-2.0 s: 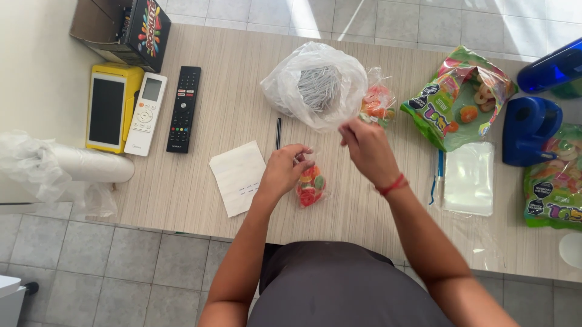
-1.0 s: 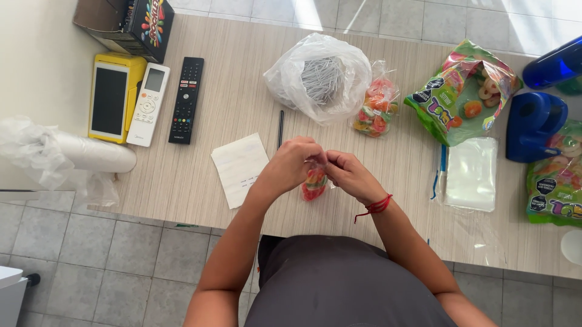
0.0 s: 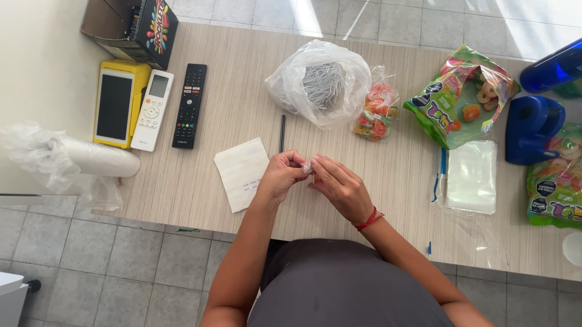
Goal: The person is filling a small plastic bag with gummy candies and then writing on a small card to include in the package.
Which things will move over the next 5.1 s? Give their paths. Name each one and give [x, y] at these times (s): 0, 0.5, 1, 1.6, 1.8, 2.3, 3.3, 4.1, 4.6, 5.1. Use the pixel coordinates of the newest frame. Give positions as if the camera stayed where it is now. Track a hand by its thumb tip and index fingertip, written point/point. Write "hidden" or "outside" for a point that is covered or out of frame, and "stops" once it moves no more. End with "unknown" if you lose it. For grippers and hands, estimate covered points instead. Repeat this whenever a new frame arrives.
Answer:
small clear bag of gummy candies: [311, 173] [325, 183] [327, 183] [325, 181] [325, 181] [326, 180] [321, 181] [318, 176] stops
silver twist tie: [310, 167] [329, 171] [330, 168] [326, 166] [325, 166] [326, 162] [326, 171] [322, 161] [322, 162] hidden
left hand: [314, 170]/[307, 164] [317, 167]/[323, 158] [328, 166]/[321, 168] [329, 167]/[326, 164] [330, 166]/[328, 167] [327, 165]/[326, 166] [326, 170]/[326, 172] [324, 161]/[322, 166] [320, 160]/[322, 162] [309, 142]/[307, 143]
right hand: [311, 179]/[310, 163] [323, 167]/[321, 165] [327, 165]/[326, 167] [329, 164]/[329, 166] [329, 166]/[333, 165] [339, 162]/[337, 166] [336, 170]/[335, 170] [336, 164]/[331, 165] [324, 167]/[335, 171] [325, 173]/[319, 151]

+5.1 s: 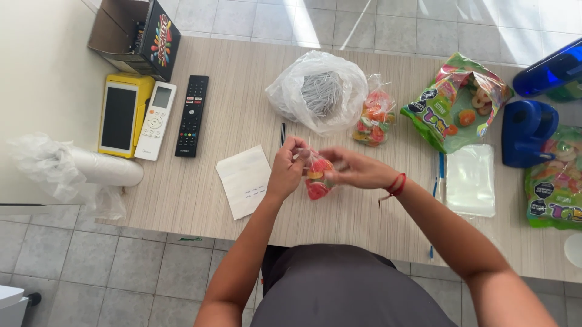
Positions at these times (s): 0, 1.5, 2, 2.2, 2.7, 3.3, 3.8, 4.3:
black pen: hidden [300, 200] [263, 203] [261, 203] [244, 178] [252, 167] [251, 162] [250, 159]
left hand: [308, 148]/[306, 149] [281, 223]/[278, 215] [225, 216]/[217, 152] [223, 213]/[217, 151] [214, 189]/[220, 140] [215, 186]/[225, 151] [228, 186]/[233, 155] [227, 186]/[233, 154]
right hand: [324, 178]/[318, 156] [273, 196]/[263, 212] [258, 203]/[265, 178] [259, 200]/[265, 181] [246, 183]/[255, 157] [250, 155]/[252, 147] [239, 154]/[245, 157] [239, 151]/[244, 155]

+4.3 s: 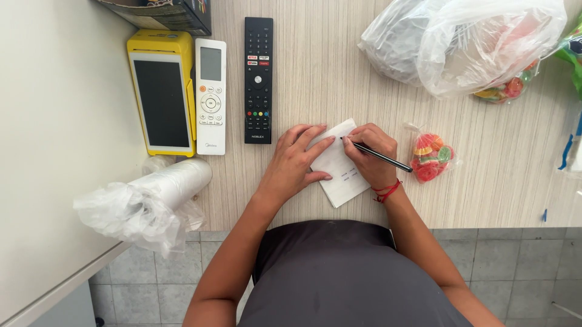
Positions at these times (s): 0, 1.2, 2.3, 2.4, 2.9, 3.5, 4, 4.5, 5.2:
black pen: [377, 154] [380, 154] [381, 153] [382, 153] [392, 147] [384, 117] [389, 103] stops
white label sheets with handwriting: [337, 164] [339, 165] [339, 165] [339, 165] [346, 165] [349, 169] [350, 177] [348, 182] [359, 185]
small white sticker label: hidden hidden hidden hidden [348, 135] [350, 140] [356, 143] [358, 159] [400, 179]
left hand: [329, 179]/[333, 140] [328, 179]/[332, 140] [327, 179]/[331, 140] [327, 179]/[331, 139] [338, 162]/[330, 133] [342, 149]/[339, 137] [350, 162]/[352, 150] [351, 170]/[353, 158] [364, 176]/[364, 163]
right hand: [344, 136]/[350, 140] [345, 135]/[352, 141] [348, 133]/[354, 141] [346, 133]/[354, 141] [362, 127]/[364, 137] [380, 138]/[389, 137] [354, 151]/[356, 138] [357, 164]/[361, 158] [398, 178]/[405, 171]

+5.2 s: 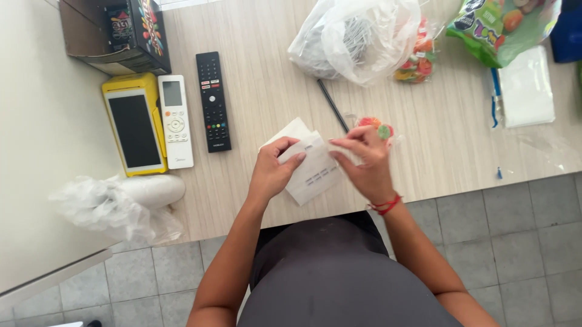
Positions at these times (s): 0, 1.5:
white label sheets with handwriting: [306, 166] [319, 163]
small white sticker label: [330, 147] [379, 131]
left hand: [306, 155]/[304, 145] [303, 142]/[292, 131]
right hand: [330, 149]/[332, 140] [382, 133]/[387, 132]

